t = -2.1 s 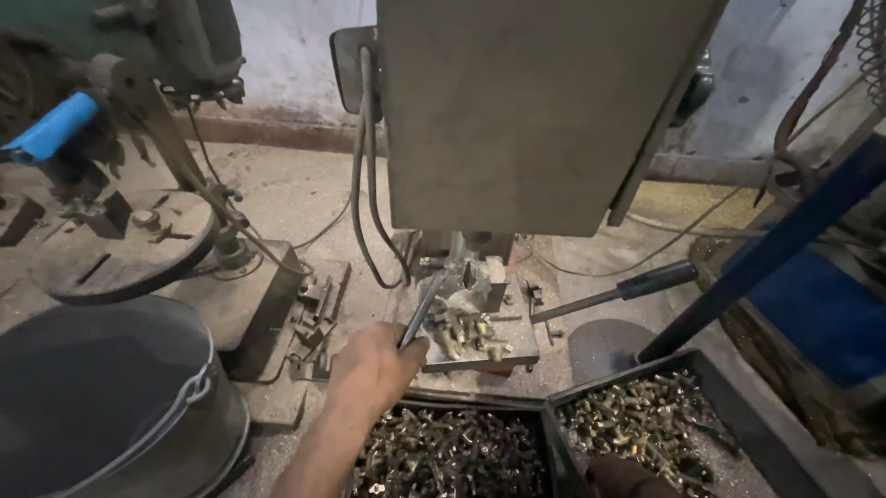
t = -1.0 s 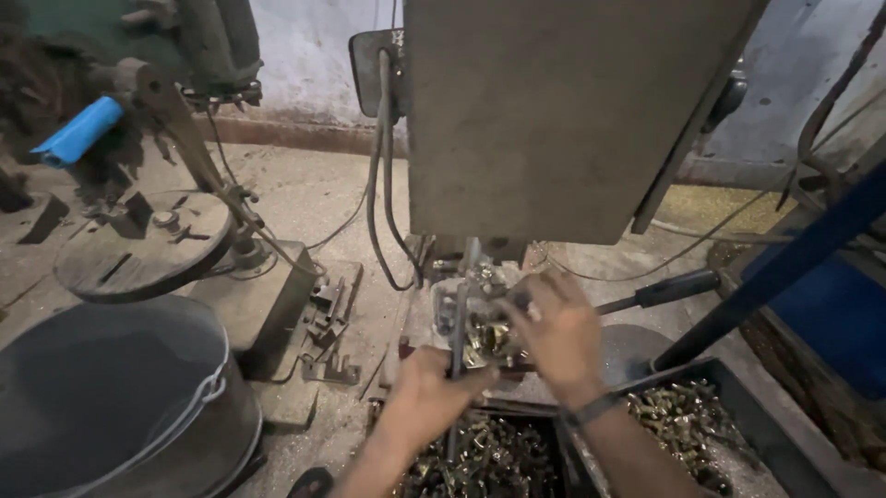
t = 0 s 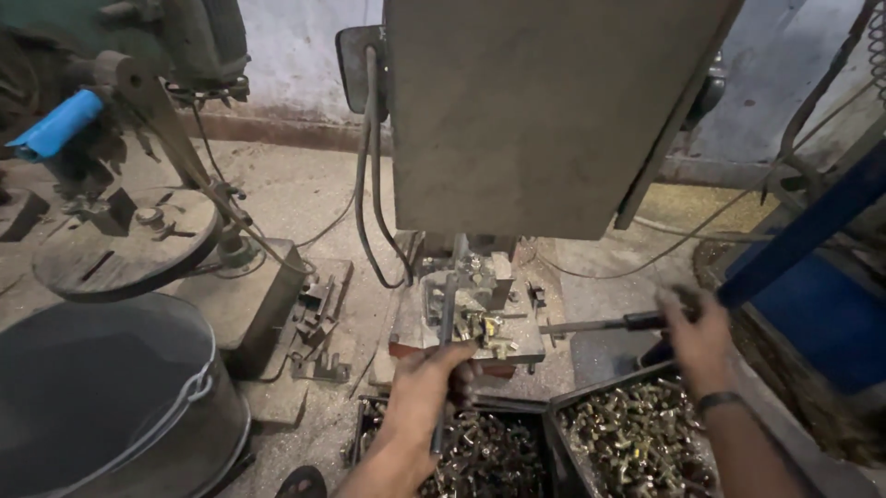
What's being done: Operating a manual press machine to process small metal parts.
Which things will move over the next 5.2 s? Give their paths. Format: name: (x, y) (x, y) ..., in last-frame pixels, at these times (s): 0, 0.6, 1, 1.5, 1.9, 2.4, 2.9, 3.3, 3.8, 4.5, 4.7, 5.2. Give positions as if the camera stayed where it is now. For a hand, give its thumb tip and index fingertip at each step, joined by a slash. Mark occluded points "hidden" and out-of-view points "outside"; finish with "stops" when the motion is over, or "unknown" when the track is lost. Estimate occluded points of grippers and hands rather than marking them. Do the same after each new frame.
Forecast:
steel clamp lever rod: (444, 350) (409, 342) (408, 341) (407, 340) (448, 355) (446, 351) (442, 350) (413, 343) (412, 344) (450, 352) stops
press lever with black grip: (622, 322) (624, 297) (624, 297) (624, 297) (624, 297) (622, 333) (623, 310) (627, 297) (627, 297) (626, 317) stops
small brass fitting: hidden hidden (604, 373) (471, 280) (476, 274) (476, 274) (476, 274) hidden hidden hidden hidden hidden
small brass fitting: hidden hidden hidden hidden hidden hidden hidden hidden (498, 319) (479, 274) stops
left hand: (467, 349)/(470, 367) (426, 346)/(410, 353) (426, 344)/(409, 348) (425, 339)/(405, 351) (469, 355)/(475, 380) (469, 354)/(472, 375) (461, 357)/(465, 378) (425, 349)/(407, 356) (429, 348)/(406, 355) (471, 354)/(471, 370) stops
right hand: (664, 298)/(674, 292) (621, 452)/(618, 445) (601, 379)/(610, 369) (470, 300)/(477, 291) (649, 251)/(671, 233) (652, 327)/(659, 309) (702, 307)/(688, 315) (611, 459)/(607, 449) (505, 331)/(507, 315) (670, 287)/(683, 272) (666, 304)/(675, 292) (690, 296)/(698, 294)

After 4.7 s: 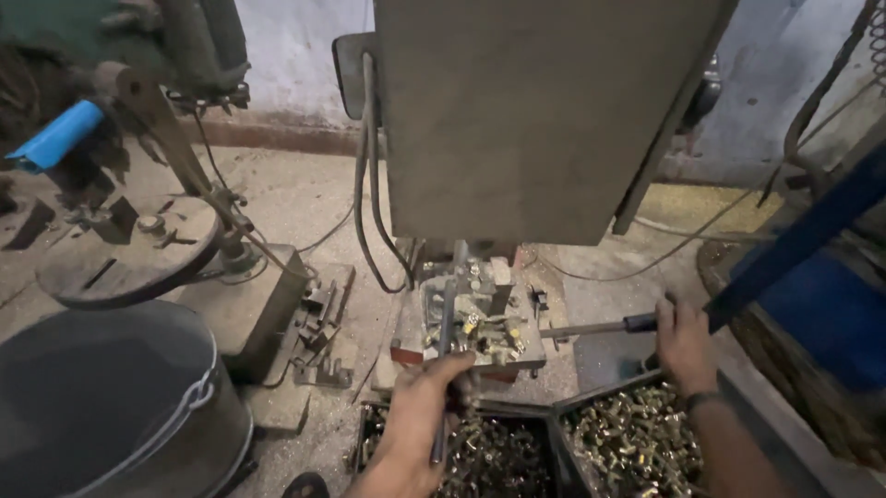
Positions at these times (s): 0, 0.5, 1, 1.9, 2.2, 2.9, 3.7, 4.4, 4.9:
steel clamp lever rod: (444, 356) (442, 354) (408, 346) (404, 360) (418, 357) (434, 365) (441, 355) (398, 338) (410, 348)
press lever with black grip: (622, 326) (622, 323) (614, 301) (614, 301) (614, 301) (614, 301) (619, 335) (616, 301) (616, 301)
small brass fitting: hidden hidden hidden hidden (581, 357) (461, 286) (471, 277) hidden hidden
left hand: (465, 355)/(467, 370) (463, 356)/(464, 374) (423, 358)/(409, 373) (446, 316)/(446, 307) (459, 335)/(458, 346) (459, 360)/(465, 371) (464, 345)/(463, 366) (412, 345)/(407, 336) (426, 352)/(422, 340)
right hand: (664, 304)/(672, 293) (687, 297)/(695, 294) (606, 443)/(608, 432) (589, 475)/(589, 466) (579, 373)/(581, 363) (478, 294)/(486, 283) (635, 317)/(644, 309) (594, 448)/(595, 445) (551, 354)/(560, 344)

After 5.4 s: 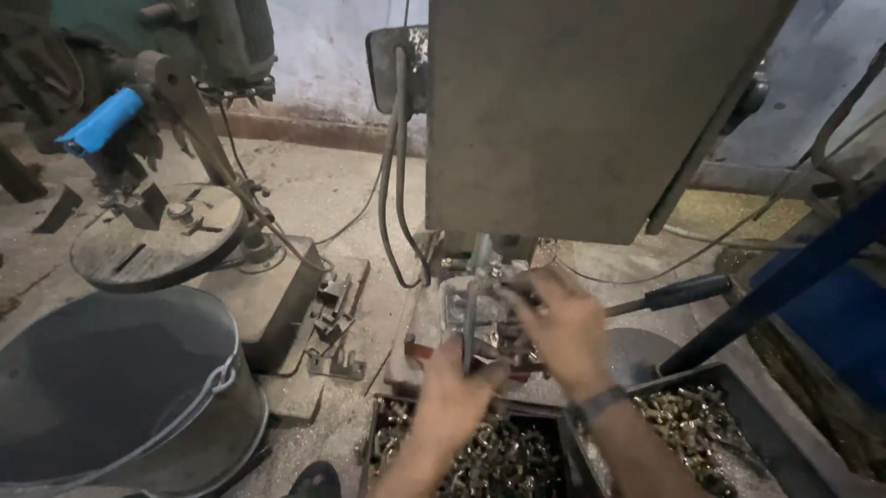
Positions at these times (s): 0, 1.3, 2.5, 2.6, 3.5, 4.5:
steel clamp lever rod: (468, 357) (468, 346) (440, 341) (438, 340) (479, 358) (439, 352)
press lever with black grip: (644, 304) (644, 304) (644, 304) (644, 304) (665, 339) (648, 309)
left hand: (496, 365)/(489, 365) (479, 350)/(475, 346) (453, 344)/(448, 335) (446, 347)/(441, 338) (505, 360)/(513, 357) (453, 361)/(443, 359)
right hand: (507, 288)/(521, 275) (627, 442)/(631, 438) (497, 318)/(506, 310) (497, 316)/(506, 306) (682, 392)/(704, 310) (634, 495)/(636, 490)

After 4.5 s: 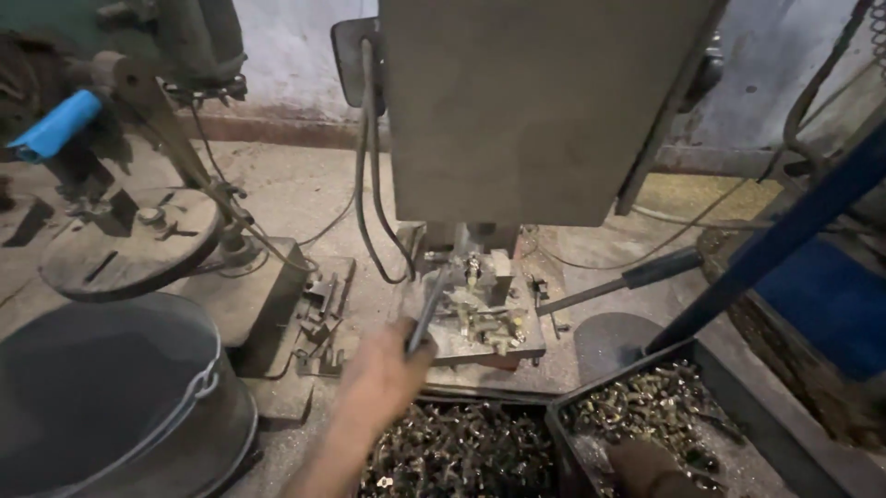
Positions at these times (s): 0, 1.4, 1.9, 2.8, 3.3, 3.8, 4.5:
steel clamp lever rod: (415, 342) (452, 356) (450, 358) (450, 358) (407, 325) (445, 357) (444, 345)
press lever with black grip: (620, 282) (620, 282) (620, 282) (620, 282) (620, 282) (620, 282) (621, 326)
small brass fitting: hidden hidden hidden (542, 334) (471, 284) (471, 271) (471, 271)
bunch of brass fittings: (490, 329) (497, 331) (489, 359) hidden hidden hidden hidden
left hand: (430, 350)/(420, 349) (475, 355)/(465, 343) (484, 361)/(492, 362) (477, 328)/(444, 297) (428, 326)/(417, 317) (465, 338)/(469, 357) (466, 331)/(465, 348)
right hand: (619, 470)/(621, 465) (536, 379)/(532, 317) (521, 411)/(503, 358) (548, 348)/(539, 322) (472, 310)/(476, 294) (662, 275)/(660, 220) (648, 352)/(662, 306)

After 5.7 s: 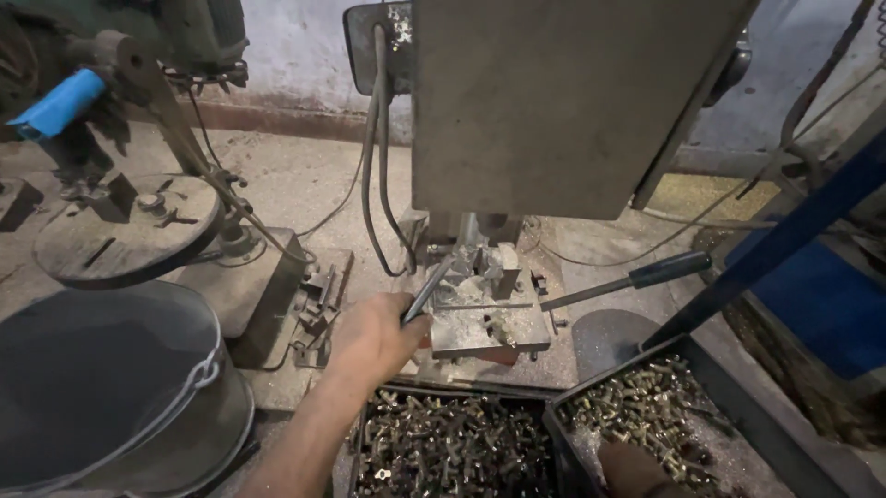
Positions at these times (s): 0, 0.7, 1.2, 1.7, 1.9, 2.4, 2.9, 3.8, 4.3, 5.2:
steel clamp lever rod: (407, 318) (413, 319) (456, 338) (455, 334) (461, 332) (426, 330) (409, 320) (456, 339) (452, 333) (432, 330)
press lever with black grip: (627, 282) (627, 282) (627, 282) (626, 316) (634, 313) (627, 278) (627, 278) (627, 278) (624, 307) (626, 281)
small brass fitting: hidden hidden hidden hidden hidden hidden (569, 400) (483, 257) stops
left hand: (427, 323)/(414, 317) (433, 326)/(414, 318) (483, 332)/(483, 355) (479, 330)/(479, 350) (482, 330)/(484, 349) (444, 338)/(425, 348) (426, 328)/(412, 330) (495, 377)/(476, 376) (477, 332)/(480, 359) (449, 342)/(429, 357)
right hand: (601, 445)/(605, 442) (487, 282)/(491, 268) (675, 268)/(686, 208) (644, 353)/(677, 298) (655, 335)/(677, 291) (596, 415)/(577, 399) (573, 411)/(587, 402) (498, 285)/(510, 272) (651, 311)/(646, 289) (601, 423)/(586, 408)

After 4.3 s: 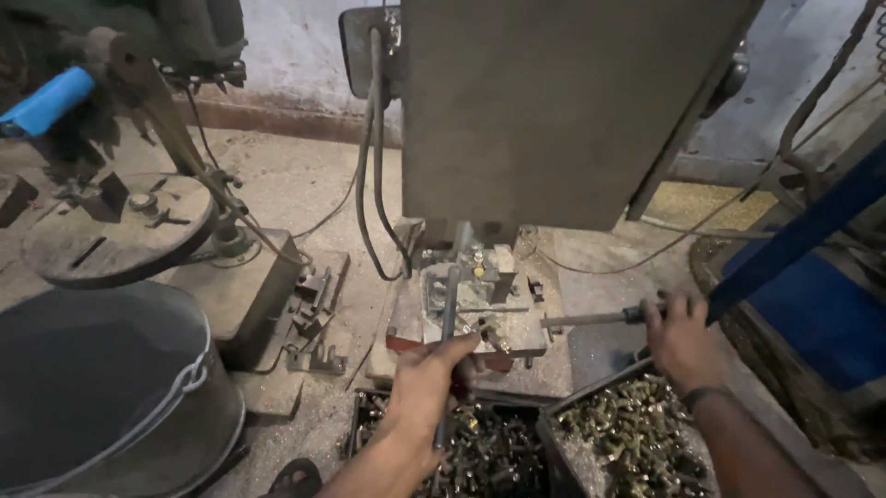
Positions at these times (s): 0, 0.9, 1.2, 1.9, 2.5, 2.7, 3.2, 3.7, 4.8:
steel clamp lever rod: (447, 342) (428, 338) (403, 329) (402, 327) (419, 340) (414, 339) (422, 340) (449, 341) (435, 345)
press lever with black grip: (622, 317) (623, 292) (623, 292) (623, 292) (623, 292) (623, 292) (623, 292) (623, 311) (621, 293)
small brass fitting: hidden hidden hidden (582, 395) (472, 268) (471, 275) (480, 276) (478, 267) (478, 267)
left hand: (472, 341)/(475, 369) (444, 350)/(424, 365) (421, 333)/(406, 340) (421, 334)/(399, 337) (436, 346)/(410, 346) (446, 351)/(440, 367) (445, 353)/(409, 353) (470, 336)/(470, 368) (454, 355)/(433, 369)
right hand: (649, 320)/(645, 298) (598, 432)/(583, 416) (582, 446)/(576, 432) (580, 411)/(575, 402) (487, 307)/(469, 283) (498, 296)/(502, 280) (483, 332)/(473, 301) (643, 288)/(668, 267) (595, 452)/(597, 442)

